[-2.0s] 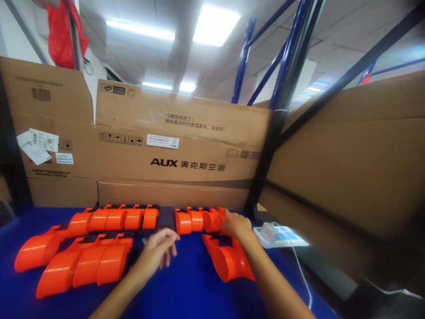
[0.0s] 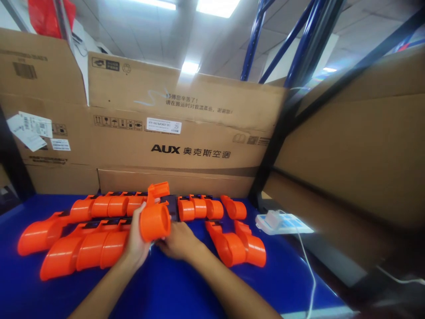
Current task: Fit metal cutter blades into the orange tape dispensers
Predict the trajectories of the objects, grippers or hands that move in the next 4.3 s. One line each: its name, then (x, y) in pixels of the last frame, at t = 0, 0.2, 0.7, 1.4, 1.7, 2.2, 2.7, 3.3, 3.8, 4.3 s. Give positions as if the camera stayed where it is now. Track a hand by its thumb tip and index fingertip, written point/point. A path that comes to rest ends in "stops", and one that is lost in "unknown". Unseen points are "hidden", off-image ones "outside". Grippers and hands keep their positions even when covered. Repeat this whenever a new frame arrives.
orange tape dispenser: (155, 217) (160, 221) (164, 223) (167, 239) (168, 242) (170, 244) (170, 245) (176, 249) (168, 244) (160, 239)
metal cutter blade: hidden hidden hidden (188, 205) (190, 201) (188, 204) (185, 202) (175, 206) (168, 202) (161, 198)
left hand: (145, 204)/(157, 200) (150, 204)/(159, 200) (154, 206)/(162, 202) (165, 213)/(171, 212) (166, 214)/(169, 206) (168, 211)/(169, 206) (170, 212)/(170, 206) (175, 216)/(177, 208) unknown
right hand: (158, 242)/(154, 234) (160, 241)/(158, 236) (178, 246)/(170, 242) (189, 207)/(189, 211) (196, 200)/(194, 205) (196, 201)/(195, 207) (191, 204)/(186, 203) (184, 212)/(178, 201) (171, 234)/(168, 224) (182, 218)/(180, 210)

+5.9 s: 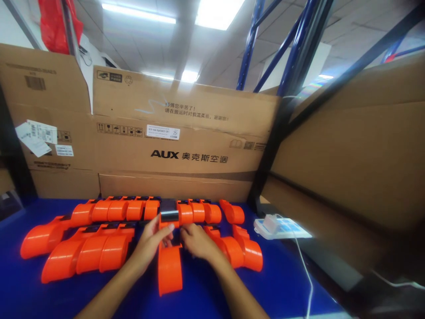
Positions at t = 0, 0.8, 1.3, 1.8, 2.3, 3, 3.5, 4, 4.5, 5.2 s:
orange tape dispenser: (170, 263) (167, 263) (168, 262) (169, 261) (169, 261) (169, 261) (169, 261) (169, 262) (171, 268) (157, 248)
small blue plastic clip: hidden (183, 231) (188, 218) (188, 216) (187, 220) (188, 212) (180, 223) (177, 224) (182, 225) (152, 208)
left hand: (173, 224)/(171, 223) (172, 223)/(171, 224) (172, 222)/(171, 223) (170, 221)/(170, 223) (171, 221)/(171, 223) (171, 221)/(171, 224) (171, 221)/(172, 221) (172, 222)/(172, 221) (180, 234)/(178, 210) (152, 206)/(165, 210)
right hand: (184, 229)/(180, 235) (181, 233)/(180, 228) (182, 215)/(184, 215) (186, 217)/(185, 219) (183, 217)/(177, 212) (188, 215)/(184, 209) (179, 224)/(182, 228) (180, 226)/(183, 229) (186, 217)/(181, 210) (177, 225)/(172, 219)

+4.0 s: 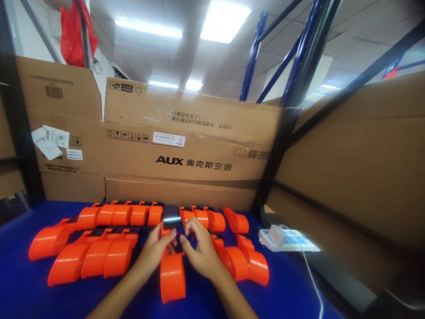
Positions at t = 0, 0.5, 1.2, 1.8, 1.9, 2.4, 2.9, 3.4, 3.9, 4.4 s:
orange tape dispenser: (173, 270) (175, 277) (162, 256) (155, 255) (158, 257) (161, 257) (166, 260) (169, 265) (183, 248) (183, 246)
black plastic blade cover: (172, 222) (180, 228) hidden hidden hidden hidden hidden hidden hidden hidden
small blue plastic clip: (182, 231) (186, 232) (157, 214) (146, 212) (151, 214) (155, 214) (165, 217) (168, 221) stops
left hand: (177, 229)/(176, 228) (185, 242)/(182, 217) (157, 212)/(170, 217) (147, 210)/(157, 213) (151, 211)/(161, 215) (157, 212)/(169, 213) (164, 216)/(174, 217) (168, 219)/(177, 220) (171, 222)/(169, 212) (170, 222)/(168, 211)
right hand: (184, 234)/(187, 237) (191, 224)/(185, 217) (181, 232)/(176, 226) (162, 282)/(151, 269) (167, 272)/(157, 263) (180, 245)/(170, 244) (192, 226)/(182, 221) (189, 221)/(186, 210) (187, 226)/(185, 213) (184, 229)/(182, 216)

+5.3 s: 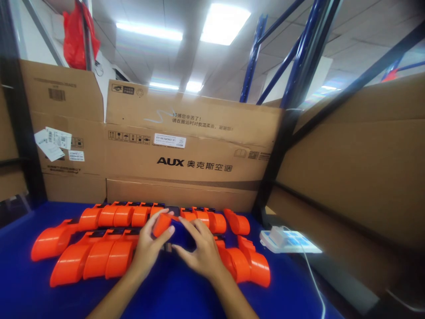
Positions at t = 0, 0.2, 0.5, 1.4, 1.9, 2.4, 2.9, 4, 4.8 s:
orange tape dispenser: (163, 225) (163, 225) (162, 225) (180, 252) (179, 226) (226, 196) (230, 209) (230, 227) (230, 227)
orange tape dispenser: (238, 223) (238, 223) (238, 223) (238, 223) (238, 223) (238, 223) (238, 223) (243, 224) (239, 201)
left hand: (172, 226)/(167, 210) (171, 226)/(166, 212) (170, 226)/(165, 215) (168, 222)/(169, 222) (157, 213)/(166, 217) (186, 241)/(190, 245) (185, 240)/(189, 244) stops
right hand: (177, 244)/(181, 217) (177, 244)/(180, 217) (177, 244)/(181, 217) (191, 224)/(181, 225) (183, 242)/(189, 222) (230, 194)/(233, 204) (230, 201)/(234, 215) (238, 210)/(240, 210) (238, 205)/(241, 199)

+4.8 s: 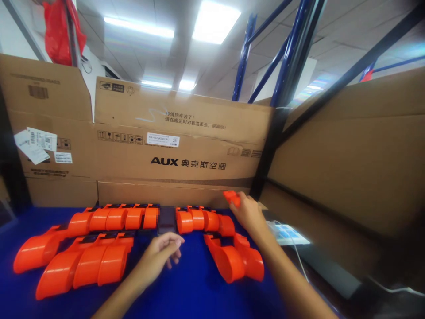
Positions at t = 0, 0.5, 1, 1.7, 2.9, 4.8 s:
orange tape dispenser: (232, 198) (163, 239) (148, 247) (157, 255) (162, 263) (144, 251)
metal cutter blade: hidden hidden hidden (173, 235) (185, 216) (152, 209)
left hand: (179, 239)/(183, 242) (153, 219)/(162, 218) (145, 216)/(156, 227) (157, 220)/(165, 233) (167, 224)/(170, 225) (147, 215)/(152, 227)
right hand: (232, 202)/(235, 196) (172, 238)/(168, 225) (171, 255)/(166, 246) (178, 234)/(176, 237) (189, 216)/(190, 218) (173, 232)/(167, 224)

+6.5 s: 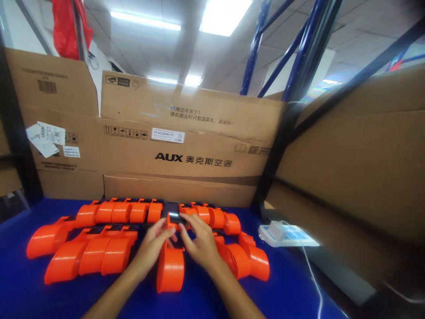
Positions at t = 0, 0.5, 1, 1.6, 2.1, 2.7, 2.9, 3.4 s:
orange tape dispenser: (171, 263) (165, 261) (162, 260) (160, 257) (161, 258) (165, 262) (166, 264) (168, 268)
black plastic blade cover: (175, 218) (173, 216) (171, 214) (162, 213) (165, 215) (169, 217) (170, 218) (173, 221)
small blue plastic clip: hidden hidden hidden hidden hidden (185, 236) (189, 226) (188, 224)
left hand: (175, 227)/(176, 221) (169, 224)/(171, 229) (166, 224)/(168, 229) (163, 223)/(162, 226) (167, 225)/(164, 226) (171, 226)/(170, 225) (173, 225)/(173, 224) (176, 228)/(176, 225)
right hand: (183, 225)/(179, 215) (193, 238)/(199, 254) (185, 253)/(187, 263) (181, 250)/(184, 246) (182, 251)/(182, 245) (183, 240)/(183, 229) (187, 226)/(185, 222) (191, 224)/(190, 221)

